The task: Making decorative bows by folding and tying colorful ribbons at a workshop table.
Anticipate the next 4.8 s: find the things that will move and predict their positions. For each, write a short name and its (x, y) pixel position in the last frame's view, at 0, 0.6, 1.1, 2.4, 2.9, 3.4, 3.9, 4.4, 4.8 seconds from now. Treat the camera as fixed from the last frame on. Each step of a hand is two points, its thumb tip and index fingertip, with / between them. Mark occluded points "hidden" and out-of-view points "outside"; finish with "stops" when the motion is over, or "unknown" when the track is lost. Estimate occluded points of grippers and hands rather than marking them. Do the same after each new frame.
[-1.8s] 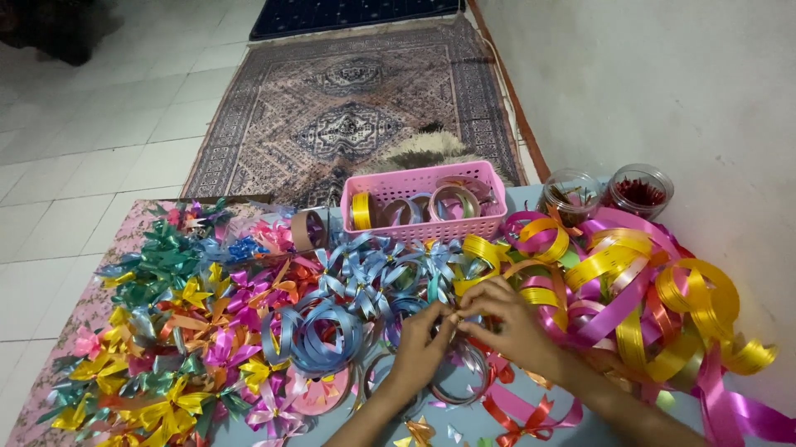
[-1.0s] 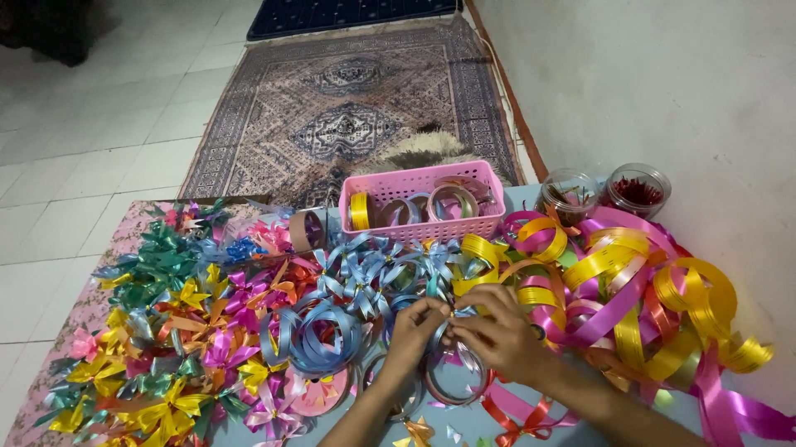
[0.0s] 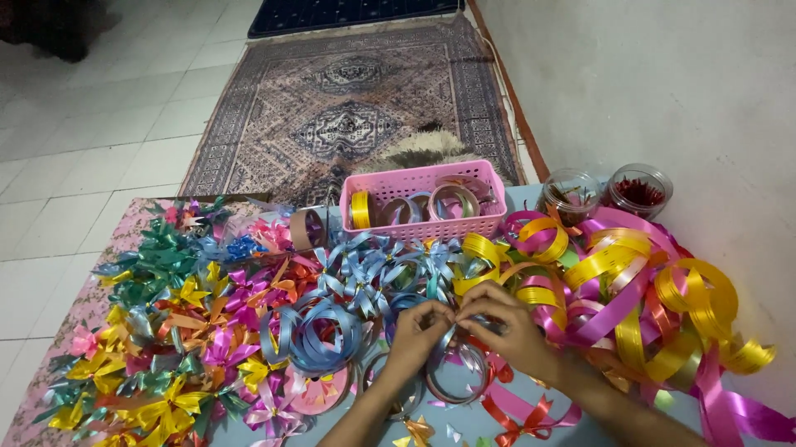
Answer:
light blue ribbon bow: (450, 329) (459, 329) (456, 326) (462, 318) (453, 318) stops
left hand: (449, 324)/(456, 321) (462, 336)/(460, 327) (460, 328)/(458, 322) (460, 327)/(455, 327) (447, 318)/(446, 317) (448, 318)/(444, 315) (447, 319)/(444, 316) (448, 320)/(450, 315) (453, 324)/(452, 315)
right hand: (463, 328)/(458, 322) (467, 323)/(468, 313) (467, 324)/(463, 303) (479, 301)/(462, 306) (464, 326)/(456, 308) (461, 324)/(451, 311) (456, 326)/(450, 323) (456, 322)/(456, 315) (460, 322)/(457, 309)

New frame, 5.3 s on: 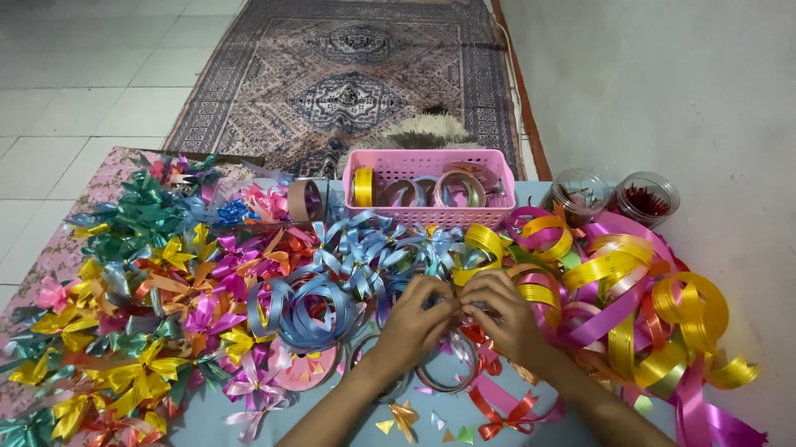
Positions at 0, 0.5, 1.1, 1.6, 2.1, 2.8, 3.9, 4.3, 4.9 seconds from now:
left hand: (453, 317)/(459, 308) (455, 312)/(459, 299) (451, 307)/(453, 295) (454, 313)/(457, 307) (447, 301)/(446, 297) (466, 327)/(465, 321) (456, 316)/(446, 318) (446, 299)/(438, 288) (449, 306)/(450, 291)
right hand: (464, 312)/(461, 304) (474, 304)/(471, 293) (472, 309)/(469, 301) (473, 316)/(474, 311) (464, 315)/(463, 297) (463, 326)/(464, 328) (480, 318)/(475, 285) (464, 315)/(468, 293) (461, 316)/(456, 311)

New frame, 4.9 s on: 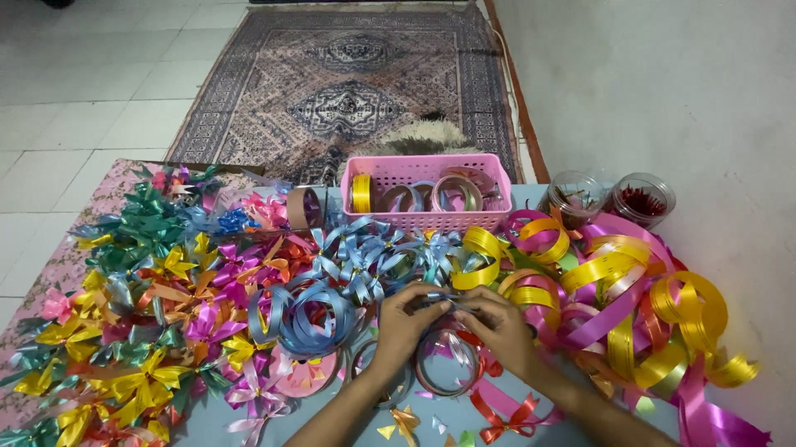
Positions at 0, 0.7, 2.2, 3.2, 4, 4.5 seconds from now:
light blue ribbon bow: (448, 302) (451, 303) (452, 306) (450, 306) (359, 261) (363, 270)
light blue ribbon strip: (392, 302) (392, 302) (392, 302) (392, 302) (392, 302) (423, 310)
left hand: (446, 308)/(448, 293) (447, 308)/(446, 301) (448, 311)/(445, 309) (442, 304)/(436, 307) (373, 260)/(364, 250) (441, 328)/(422, 305)
right hand: (459, 318)/(454, 313) (464, 321)/(454, 308) (473, 313)/(470, 305) (468, 312)/(470, 307) (467, 311)/(464, 298) (465, 314)/(460, 305)

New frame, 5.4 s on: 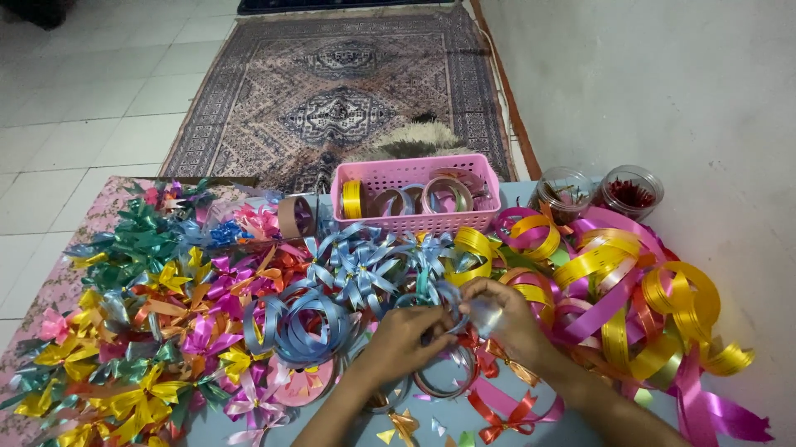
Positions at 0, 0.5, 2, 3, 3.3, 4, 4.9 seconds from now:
light blue ribbon strip: (444, 307) (442, 311) (430, 303) (436, 288) (431, 273) (432, 281) (429, 290)
left hand: (449, 341)/(450, 328) (446, 333)/(444, 334) (440, 264)/(428, 231) (433, 285)/(435, 274) (417, 277)/(432, 288) (427, 283)/(424, 275) (430, 290)/(427, 274)
right hand: (463, 314)/(466, 302) (483, 293)/(472, 270) (503, 301)/(476, 284) (486, 269)/(482, 253) (504, 251)/(500, 228) (462, 292)/(462, 283) (452, 297)/(447, 288)

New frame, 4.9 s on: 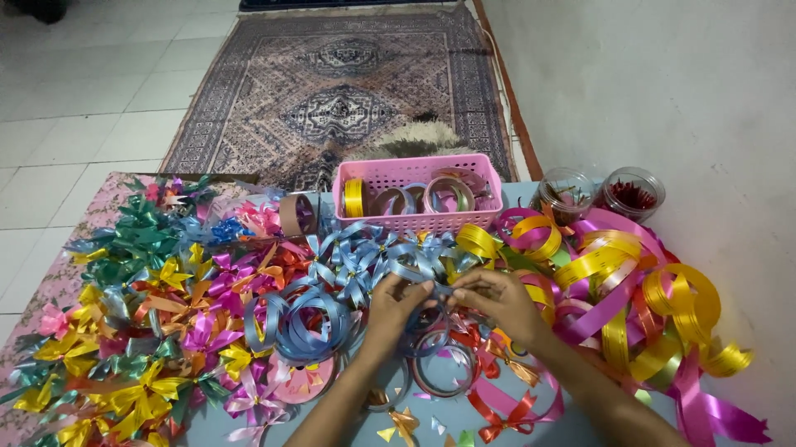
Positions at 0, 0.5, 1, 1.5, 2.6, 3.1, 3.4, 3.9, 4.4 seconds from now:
light blue ribbon strip: (429, 288) (438, 287) (446, 294) (463, 306) (450, 303) (448, 304) (448, 306) (450, 307) (454, 301)
left hand: (430, 288)/(427, 272) (440, 295)/(435, 289) (447, 308)/(448, 296) (458, 331)/(452, 327) (450, 316)/(451, 304) (451, 312)/(451, 297) (449, 310)/(454, 307) (448, 311)/(454, 308) (446, 306)/(449, 302)
right hand: (452, 295)/(448, 286) (463, 281)/(455, 287) (456, 301)/(464, 297) (472, 281)/(469, 286) (453, 301)/(451, 294) (453, 305)/(452, 286) (454, 306)/(452, 284) (456, 304)/(453, 289) (584, 186)/(569, 179)

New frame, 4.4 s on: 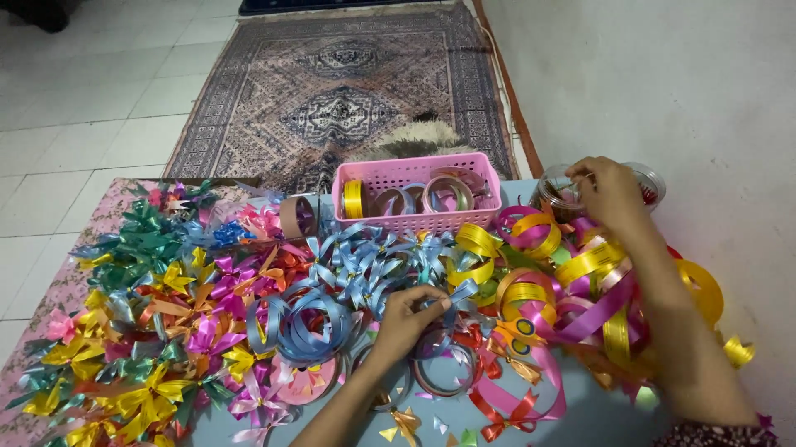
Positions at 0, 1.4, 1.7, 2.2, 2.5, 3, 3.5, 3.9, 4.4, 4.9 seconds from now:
light blue ribbon strip: (454, 300) (453, 299) (453, 297) (449, 294) (437, 287) (442, 286) (452, 289) (454, 291) (458, 299) (449, 304)
gold twist tie: hidden hidden hidden (575, 167) (527, 213) (441, 294) (445, 298) (448, 297) (450, 296) (445, 290)
left hand: (447, 306)/(449, 301) (444, 305)/(447, 302) (444, 303)/(445, 299) (441, 298)/(443, 297) (432, 287)/(433, 284) (434, 289)/(434, 288) (444, 300)/(444, 296) (446, 299)/(446, 299) (449, 305)/(449, 304) (454, 311)/(450, 313)
right hand: (585, 183)/(570, 176) (556, 207)/(555, 202) (563, 188)/(560, 191) (574, 171)/(573, 160) (521, 225)/(514, 216) (452, 306)/(450, 293) (450, 304)/(451, 292) (450, 309)/(450, 291) (458, 308)/(453, 296) (475, 294)/(450, 289)

